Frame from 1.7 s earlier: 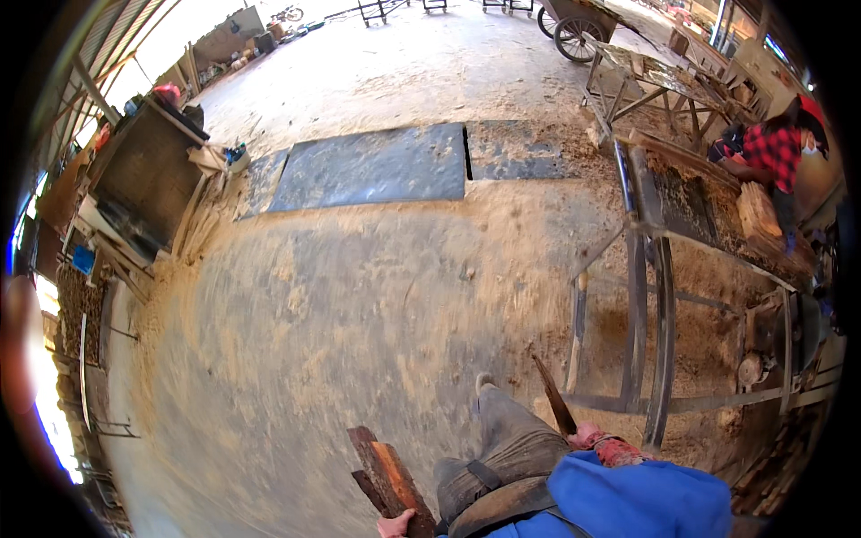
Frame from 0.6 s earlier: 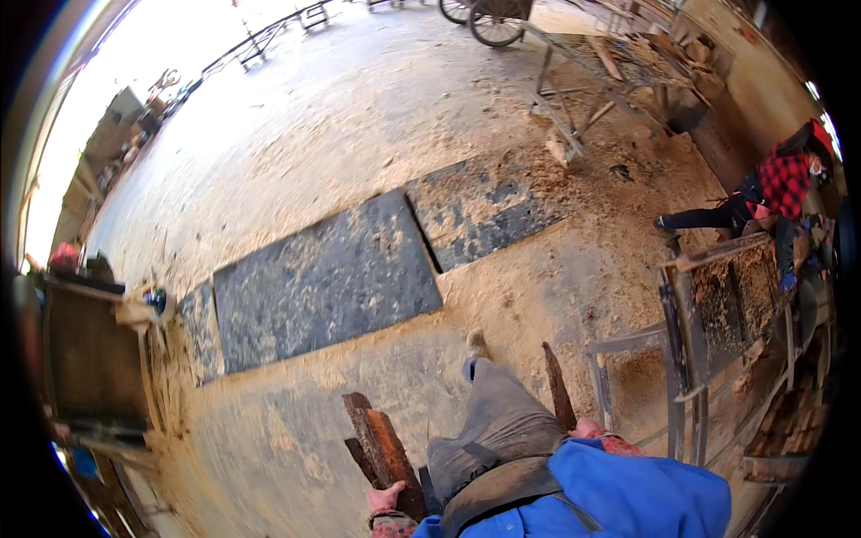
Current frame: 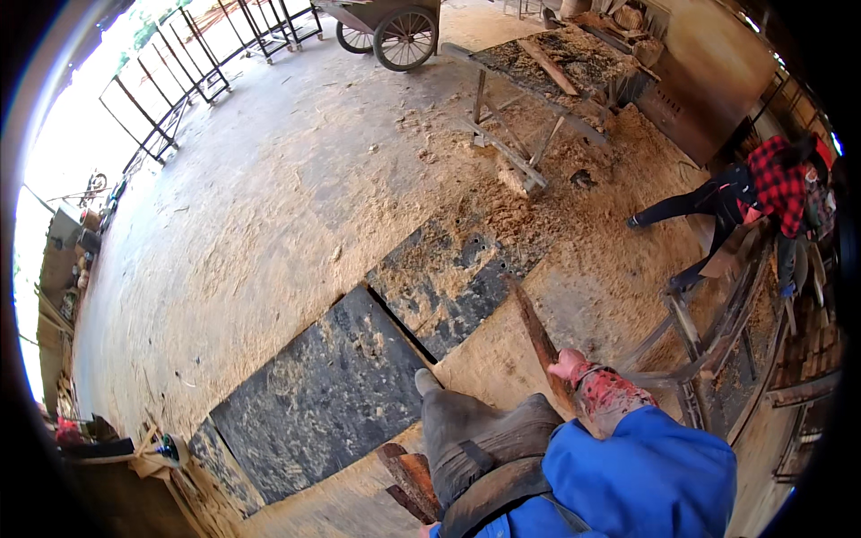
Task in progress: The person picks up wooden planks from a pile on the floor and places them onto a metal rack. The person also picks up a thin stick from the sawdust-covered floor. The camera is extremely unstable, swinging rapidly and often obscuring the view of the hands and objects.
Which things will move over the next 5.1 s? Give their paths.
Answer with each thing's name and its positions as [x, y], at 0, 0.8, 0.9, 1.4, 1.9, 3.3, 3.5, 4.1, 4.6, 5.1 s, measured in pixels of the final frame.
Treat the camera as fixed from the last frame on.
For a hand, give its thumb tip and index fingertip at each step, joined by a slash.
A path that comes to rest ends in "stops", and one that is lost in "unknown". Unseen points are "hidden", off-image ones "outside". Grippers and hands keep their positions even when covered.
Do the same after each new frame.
bundle of dark bark slabs: [414, 487] [359, 279] [366, 257] [373, 175] [376, 99] [380, 117] [375, 117] [387, 95] [381, 103] [349, 104]
reddish-brown bark slab: [543, 347] [546, 197] [547, 164] [546, 63] [545, 27] [508, 46] [508, 46] [513, 60] [505, 46] [463, 32]
left hand: [444, 515]/[432, 517] [372, 312]/[361, 313] [378, 290]/[368, 297] [376, 191]/[366, 202] [375, 108]/[367, 116] [388, 124]/[375, 138] [378, 124]/[369, 135] [393, 100]/[383, 110] [390, 109]/[376, 121] [356, 107]/[346, 122]
right hand: [552, 370]/[562, 366] [545, 221]/[558, 228] [544, 187]/[557, 195] [541, 75]/[548, 83] [543, 35]/[547, 41] [544, 69]/[548, 68] [549, 65]/[552, 65] [525, 81]/[540, 82] [516, 67]/[524, 71] [475, 51]/[497, 49]

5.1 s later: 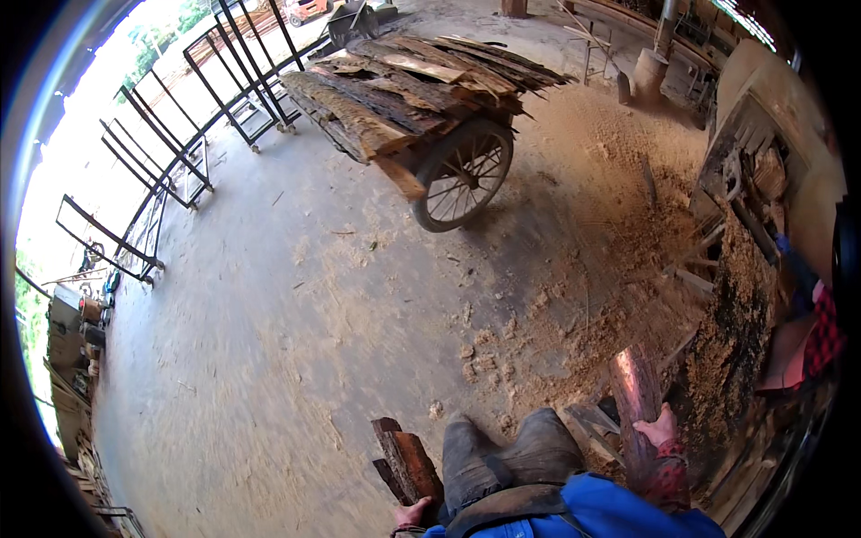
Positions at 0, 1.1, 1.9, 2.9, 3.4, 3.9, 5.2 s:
bundle of dark bark slabs: [408, 467] [298, 367] [223, 196] [339, 76] [388, 62] [405, 42] [405, 42]
reddish-brown bark slab: [639, 410] [480, 296] [400, 286] [366, 231] [319, 228] [314, 234] [377, 68]
left hand: [428, 499]/[412, 504] [319, 386]/[320, 399] [218, 199]/[215, 203] [326, 53]/[331, 56] [376, 34]/[379, 43] [392, 44]/[395, 48] [314, 69]/[322, 70]
right hand: [638, 425]/[668, 403] [490, 319]/[512, 310] [395, 319]/[412, 328] [349, 256]/[366, 272] [318, 248]/[326, 268] [300, 254]/[302, 275] [356, 61]/[370, 56]

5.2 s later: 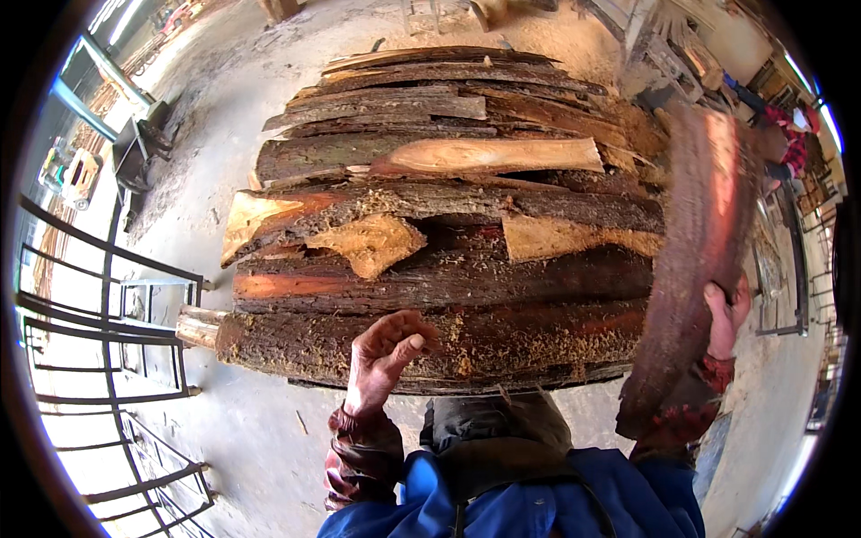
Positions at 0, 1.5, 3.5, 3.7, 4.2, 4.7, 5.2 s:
reddish-brown bark slab: [693, 262] [345, 186] [601, 200] stops
left hand: [418, 339]/[418, 316] [291, 216]/[300, 217] [747, 340]/[745, 337] [751, 327]/[750, 324] [744, 310]/[741, 310] [722, 255]/[722, 256] [677, 240]/[678, 247]
right hand: [712, 287]/[720, 263] [650, 314]/[647, 302] [655, 442]/[650, 445] [645, 446]/[639, 450] [715, 376]/[712, 381] [723, 322]/[719, 326] [748, 263]/[744, 268]

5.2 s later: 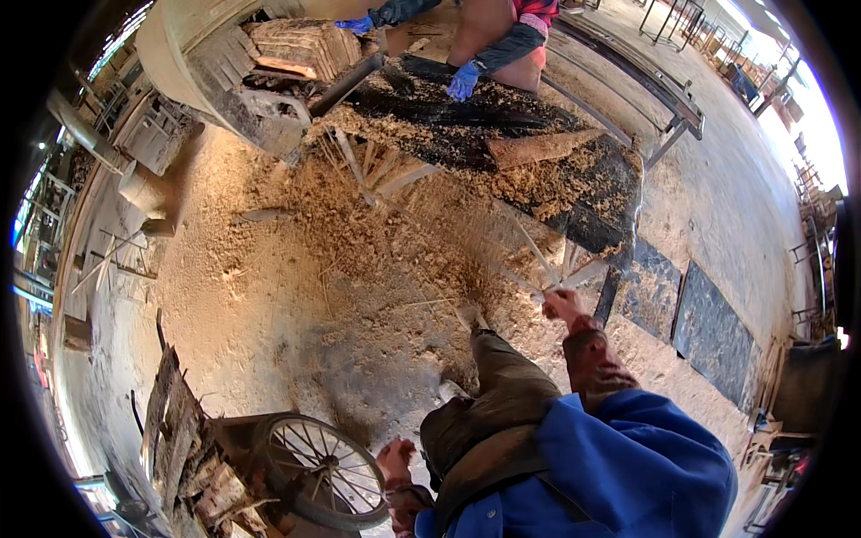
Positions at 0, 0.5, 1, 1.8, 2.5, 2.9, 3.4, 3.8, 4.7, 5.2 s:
tapered light wood slab: [541, 148] [541, 148] [543, 156] [450, 181] [274, 422] outside outside stops
left hand: [395, 439]/[403, 442] [423, 432]/[430, 434] [439, 416]/[444, 418] [413, 294]/[415, 292] [345, 452]/[334, 447] outside [403, 511]/[403, 505] outside [349, 533]/outside [359, 422]/[358, 425]
right hand: [547, 293]/[545, 302] [539, 172]/[539, 182] [534, 173]/[538, 177] [481, 204]/[473, 201] [339, 326]/[347, 329] [387, 311]/[395, 316] [420, 312]/[425, 312] [441, 312]/[445, 312] [441, 282]/[447, 285] [524, 166]/[530, 161]

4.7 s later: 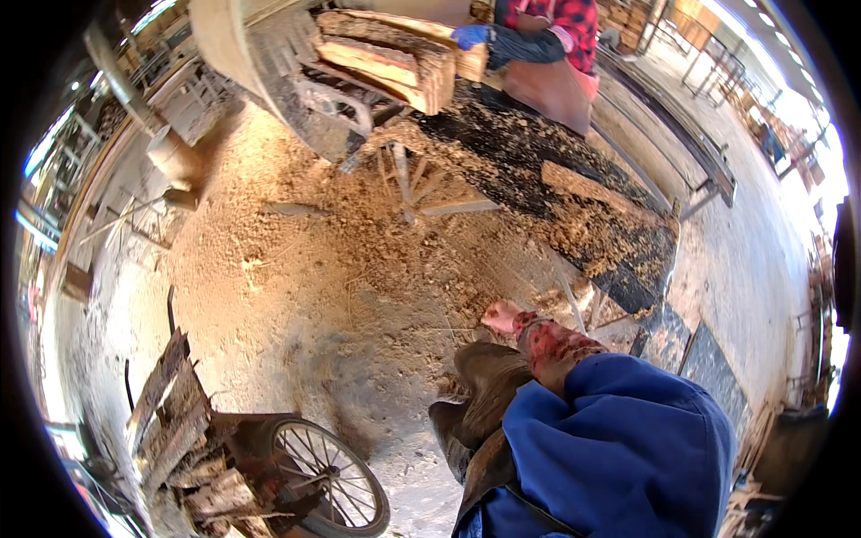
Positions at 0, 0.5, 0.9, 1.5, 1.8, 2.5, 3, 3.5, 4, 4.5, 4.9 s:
short thin bark-backed plank: [595, 192] [595, 192] [594, 165] [584, 162] [509, 182] [419, 400] [278, 459] [172, 447] stops
left hand: outside [391, 448]/[388, 450] [428, 395]/[428, 401] [449, 378]/[442, 381] [447, 346]/[437, 346] [436, 425]/[423, 415] [346, 505]/[326, 509] [273, 444]/[278, 445] [436, 460]/[437, 461] [430, 457]/[433, 457] [429, 452]/[434, 452]
right hand: [484, 320]/[489, 323] [574, 218]/[579, 213] [580, 212]/[584, 189] [588, 187]/[587, 185] [535, 203]/[539, 204] [407, 378]/[398, 376] [415, 312]/[419, 302] [493, 316]/[497, 316] [482, 338]/[486, 336] [489, 326]/[493, 324] [447, 213]/[453, 195]

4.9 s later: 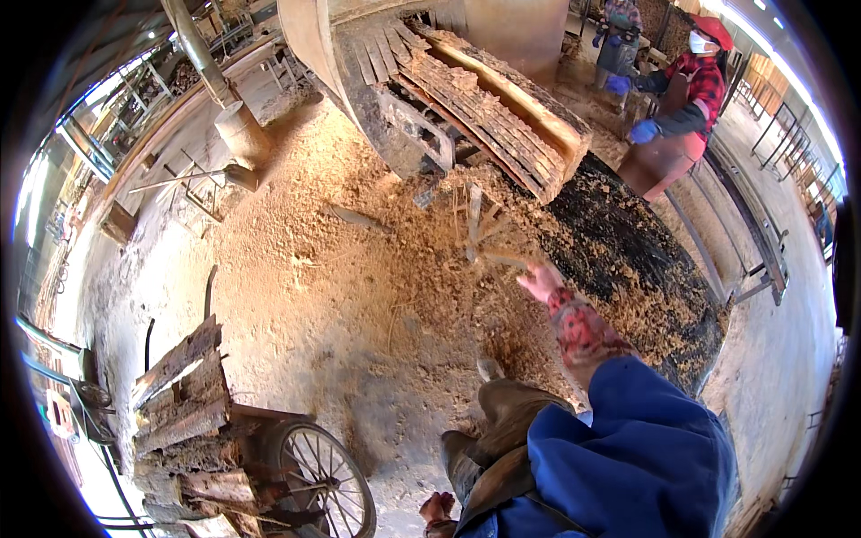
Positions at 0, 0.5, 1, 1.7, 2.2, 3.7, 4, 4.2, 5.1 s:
long dark bark slab: [460, 130] [458, 125] [466, 120] [470, 122] [444, 127] [460, 207] [440, 208] [390, 214] [259, 463]
left hand: [435, 493]/[439, 493] [457, 464]/[460, 465] [454, 461]/[455, 464] [444, 471]/[450, 475] [437, 458]/[440, 465] [477, 229]/[494, 232] [468, 237]/[486, 244] [443, 251]/[453, 254] [331, 480]/[333, 467]
right hand: [518, 279]/[527, 259] [501, 204]/[512, 180] [513, 194]/[525, 171] [541, 179]/[544, 175] [499, 195]/[510, 195] [570, 311]/[573, 306] [570, 318]/[573, 305] [558, 315]/[567, 304] [461, 407]/[450, 394]

